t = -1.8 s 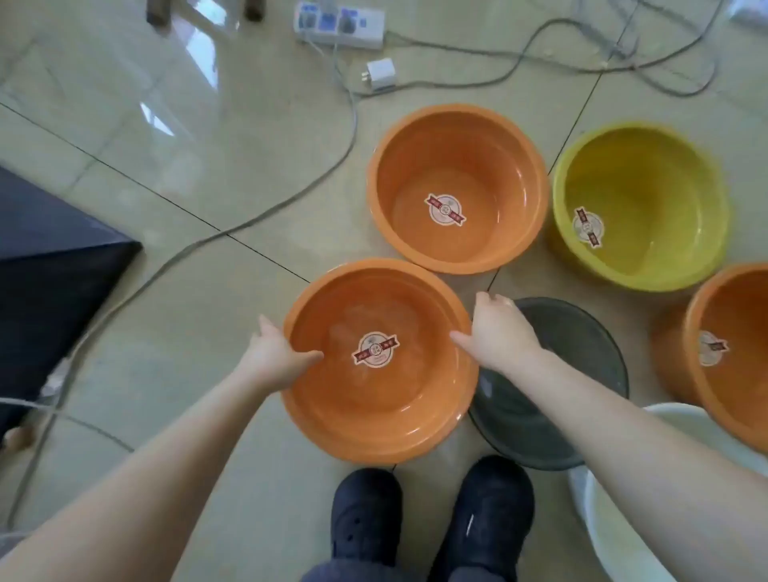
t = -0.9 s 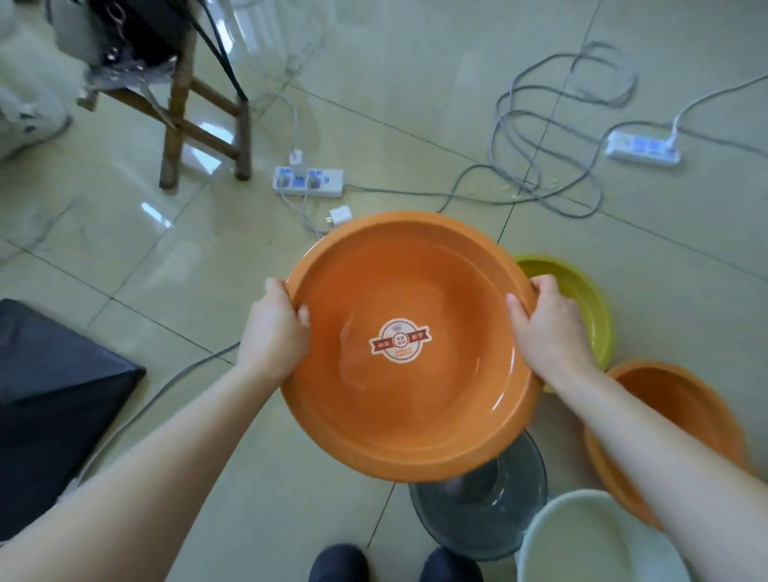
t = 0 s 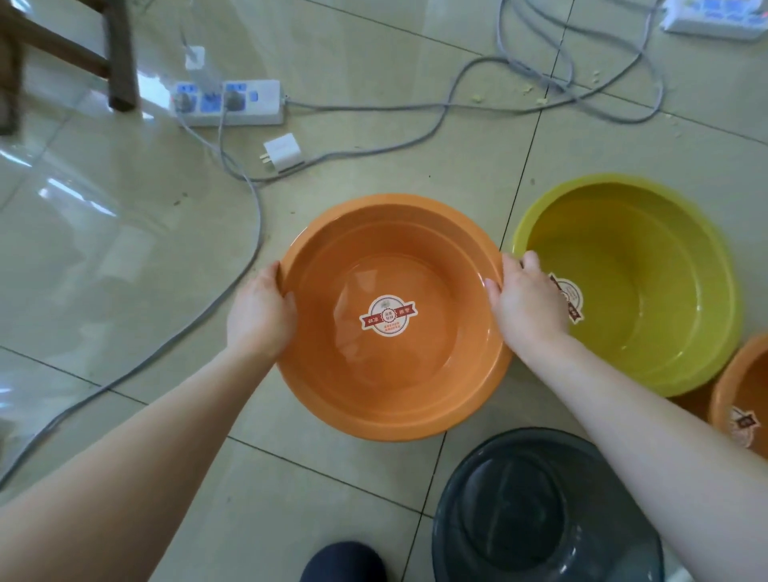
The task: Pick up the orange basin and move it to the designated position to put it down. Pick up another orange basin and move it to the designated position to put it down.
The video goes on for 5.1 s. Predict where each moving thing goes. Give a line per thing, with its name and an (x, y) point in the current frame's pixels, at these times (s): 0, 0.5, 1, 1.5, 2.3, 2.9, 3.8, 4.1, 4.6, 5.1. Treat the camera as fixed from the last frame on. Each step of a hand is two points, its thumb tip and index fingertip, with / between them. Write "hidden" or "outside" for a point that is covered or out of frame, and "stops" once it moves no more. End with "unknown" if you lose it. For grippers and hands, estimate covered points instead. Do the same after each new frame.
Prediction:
orange plastic basin: (392, 316) (391, 317) (470, 244) outside (636, 297) outside outside outside hidden hidden
orange plastic basin: (744, 402) (744, 402) (744, 402) (744, 402) (744, 402) (744, 402) outside outside (629, 293) (606, 302)
left hand: (289, 286)/(278, 261) (307, 277)/(281, 260) (298, 195)/(287, 178) (623, 194)/(584, 195) (506, 270)/(479, 262) outside outside outside/(765, 53) (515, 237)/(510, 215) (515, 260)/(493, 210)
right hand: (489, 275)/(506, 257) (479, 352)/(493, 355) (619, 283)/(629, 290) outside (732, 323)/(746, 308) outside outside outside (759, 314)/outside (706, 328)/outside

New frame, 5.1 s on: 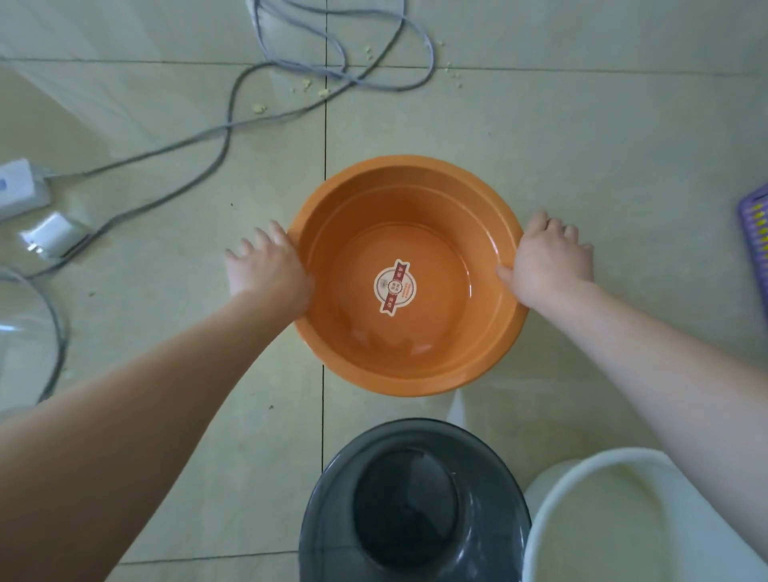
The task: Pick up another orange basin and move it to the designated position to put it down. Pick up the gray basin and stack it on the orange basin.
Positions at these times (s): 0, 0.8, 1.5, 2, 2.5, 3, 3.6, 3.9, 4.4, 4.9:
orange plastic basin: (407, 275) (513, 295) outside outside outside stops
translucent gray basin: (413, 510) (413, 510) (413, 510) (413, 510) (413, 510) (413, 510) (383, 566) outside outside outside
left hand: (303, 268)/(263, 226) (352, 264)/(341, 248) (662, 570)/(642, 554) (571, 513)/(555, 515) (584, 536)/(512, 442) (347, 578)/(288, 446) (278, 534)/(260, 554) (356, 518)/(319, 572) outside/(716, 515) (624, 532)/(624, 454)
right hand: (500, 266)/(548, 219) (632, 307)/(671, 305) outside outside outside outside/(599, 524) (498, 518)/(505, 488) outside outside outside

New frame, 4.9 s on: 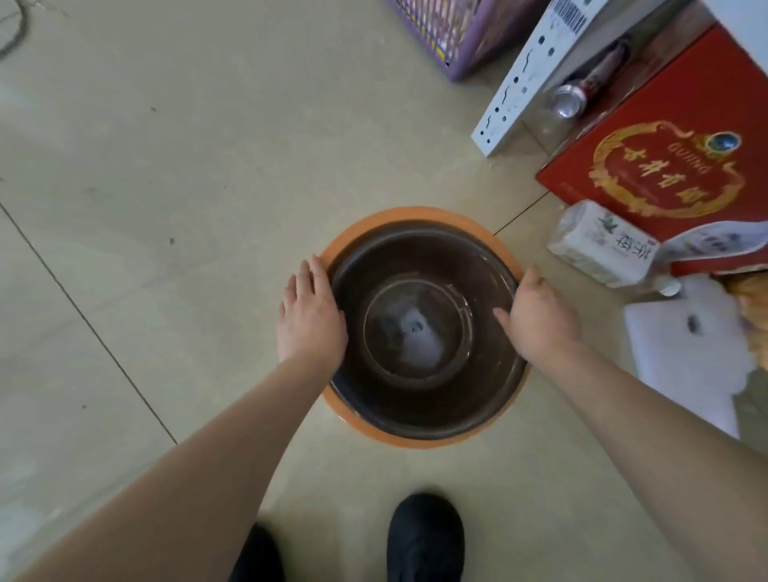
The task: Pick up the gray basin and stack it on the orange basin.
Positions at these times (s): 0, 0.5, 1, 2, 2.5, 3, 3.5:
orange plastic basin: (422, 326) (417, 326) (417, 328) (403, 9) (429, 49) (416, 137) (414, 142)
translucent gray basin: (424, 329) (417, 326) (416, 327) (400, 16) (426, 48) (415, 137) (414, 143)
left hand: (339, 305)/(307, 252) (342, 304)/(292, 253) (356, 317)/(318, 317) (178, 21)/(133, 17) (296, 52)/(252, 55) (336, 141)/(307, 140) (340, 148)/(314, 146)
right hand: (497, 305)/(535, 271) (483, 308)/(538, 264) (474, 343)/(494, 351) (603, 70)/(638, 67) (539, 67)/(547, 92) (485, 144)/(498, 160) (482, 151)/(492, 165)

